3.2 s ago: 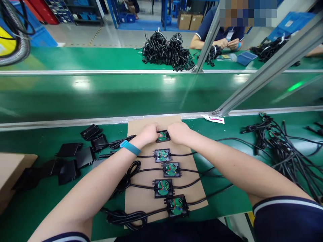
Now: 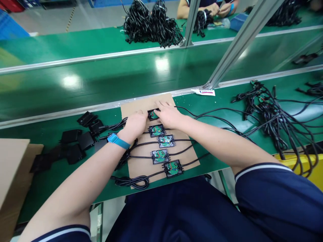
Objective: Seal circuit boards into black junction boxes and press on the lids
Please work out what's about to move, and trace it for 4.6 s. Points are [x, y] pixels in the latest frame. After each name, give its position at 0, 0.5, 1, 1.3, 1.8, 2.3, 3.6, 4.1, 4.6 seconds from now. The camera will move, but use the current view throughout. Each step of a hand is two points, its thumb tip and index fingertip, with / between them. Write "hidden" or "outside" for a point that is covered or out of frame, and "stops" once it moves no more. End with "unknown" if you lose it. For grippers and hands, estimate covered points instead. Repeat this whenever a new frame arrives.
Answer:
black junction box with circuit board and cables: [153, 115] [155, 114] [154, 114] [157, 124] [158, 129] [163, 135] [157, 95] [93, 80] [105, 79]
black junction box with circuit board and cables: [157, 130] [157, 130] [157, 130] [157, 130] [157, 134] [161, 139] [159, 102] hidden hidden
left hand: [145, 118]/[145, 117] [143, 141]/[143, 136] [134, 118]/[134, 120] [134, 127]/[134, 131] [142, 136]/[138, 134] [142, 141]/[140, 143] [129, 99]/[130, 102] [72, 79]/[68, 81] [98, 85]/[92, 82]
right hand: [158, 120]/[155, 114] [172, 146]/[168, 145] [183, 112]/[182, 110] [191, 122]/[191, 111] [195, 139]/[193, 136] [202, 138]/[204, 138] unknown

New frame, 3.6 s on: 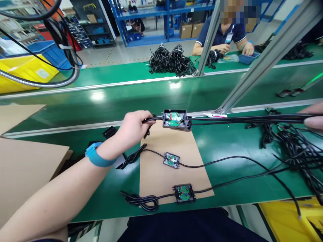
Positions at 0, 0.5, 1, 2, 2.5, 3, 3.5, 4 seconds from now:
black junction box with circuit board and cables: [175, 120] [122, 102] [131, 102] [91, 106] stops
black junction box with circuit board and cables: [172, 160] [172, 160] [172, 160] [181, 194] [149, 144] [111, 111] [93, 116] [93, 116]
black junction box with circuit board and cables: [184, 193] [184, 193] [184, 193] [186, 200] [156, 150] [117, 116] hidden hidden
black plastic box shell: hidden hidden hidden hidden hidden [110, 134] [111, 134] [162, 152]
black plastic box shell: hidden hidden hidden hidden hidden [118, 144] [139, 156] [163, 170]
black plastic box shell: hidden hidden hidden hidden hidden [120, 164] [121, 159] [129, 149]
left hand: [152, 122]/[152, 124] [110, 102]/[106, 103] [125, 106]/[121, 103] [163, 215]/[161, 197] [125, 148]/[131, 151] [101, 114]/[104, 116] [124, 157]/[114, 153] [121, 150]/[124, 149]

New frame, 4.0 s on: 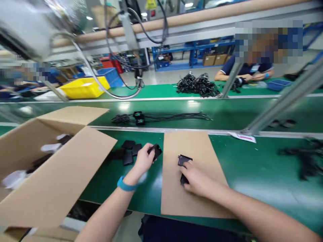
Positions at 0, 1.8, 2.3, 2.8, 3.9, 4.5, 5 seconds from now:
black plastic box shell: [185, 161] [192, 148] stops
black plastic box shell: [184, 179] [192, 158] stops
black plastic box shell: [155, 152] [198, 169] stops
black plastic box shell: hidden hidden hidden [183, 133] [193, 138] stops
round green circuit board with cables: hidden hidden hidden hidden outside outside [303, 146]
round green circuit board with cables: hidden hidden hidden hidden outside outside [271, 134]
round green circuit board with cables: hidden hidden hidden hidden outside [321, 155] [258, 132]
round green circuit board with cables: hidden hidden hidden hidden outside outside [276, 133]
right hand: [184, 181]/[181, 172] [289, 149]/[301, 143] outside outside outside outside outside

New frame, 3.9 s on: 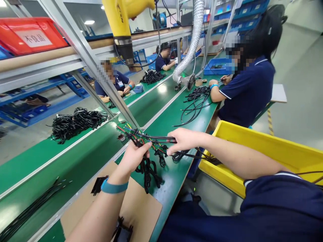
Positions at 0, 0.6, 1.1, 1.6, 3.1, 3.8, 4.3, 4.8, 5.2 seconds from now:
round green circuit board with cables: [147, 139] [137, 162] [58, 210] [98, 237] [86, 206] [87, 203] [85, 198] [90, 192] [100, 185]
round green circuit board with cables: [140, 136] [118, 171] outside outside outside stops
round green circuit board with cables: [133, 133] [95, 186] hidden outside outside stops
round green circuit board with cables: [127, 131] hidden hidden outside outside stops
round green circuit board with cables: [121, 128] hidden hidden outside outside stops
right hand: [169, 151]/[172, 147] [159, 162]/[159, 165] [135, 176]/[139, 167] [146, 164]/[146, 161] [103, 189]/[104, 188] [105, 186]/[108, 185] [125, 166]/[135, 164] [147, 136]/[146, 135] [131, 165]/[129, 159]

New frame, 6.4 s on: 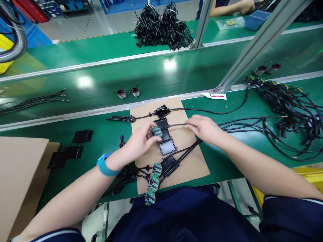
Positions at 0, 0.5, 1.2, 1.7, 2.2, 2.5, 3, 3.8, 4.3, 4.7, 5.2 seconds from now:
round green circuit board with cables: [156, 132] [158, 122] stops
round green circuit board with cables: [157, 169] [156, 175] [158, 135] stops
round green circuit board with cables: [154, 183] [154, 183] [154, 183] [154, 183] [164, 171] [162, 155] [170, 148] stops
round green circuit board with cables: [150, 197] [150, 197] [150, 197] [150, 197] [150, 197] [150, 197] [150, 197] [161, 173] [164, 164] [171, 168] [169, 173]
left hand: [160, 139]/[158, 129] [164, 167]/[164, 157] [160, 142]/[159, 127] [160, 142]/[159, 127] [164, 171]/[160, 171] [160, 156]/[160, 148] [168, 166]/[164, 156] [165, 171]/[163, 163] [171, 162]/[168, 161] [173, 166]/[172, 166] [146, 162]/[138, 159]
right hand: [186, 125]/[185, 127] [183, 152]/[183, 146] [189, 135]/[190, 136] [190, 137]/[191, 135] [197, 148]/[198, 148] [204, 143]/[204, 141] [196, 148]/[195, 142] [177, 169]/[176, 156] unknown

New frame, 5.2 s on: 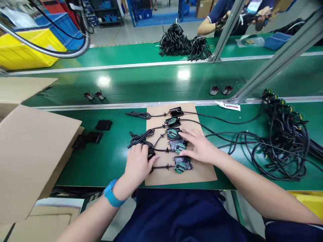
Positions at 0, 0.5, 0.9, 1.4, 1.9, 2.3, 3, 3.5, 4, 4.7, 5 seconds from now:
round green circuit board with cables: [172, 134] [172, 134] [165, 137] stops
white glue tube: [230, 106] [230, 106] [230, 106] [230, 106] [230, 106] [230, 106] [221, 103] [198, 100] [192, 104] [194, 112] [222, 98]
left hand: [157, 156]/[150, 152] [136, 149]/[134, 152] [150, 139]/[152, 144] [142, 142]/[142, 136] [157, 119]/[152, 125] [172, 127]/[169, 125] [177, 112]/[172, 112] [203, 106]/[199, 111] [193, 116]/[187, 122] [201, 116]/[194, 123] [181, 114]/[176, 108]
right hand: [181, 156]/[179, 135] [175, 154]/[171, 140] [175, 156]/[169, 143] [175, 157]/[169, 143] [175, 149]/[172, 134] [181, 121]/[179, 122] [220, 103]/[223, 101] [198, 97]/[195, 100] [187, 111]/[186, 113] [197, 110]/[190, 105] [214, 96]/[210, 101]

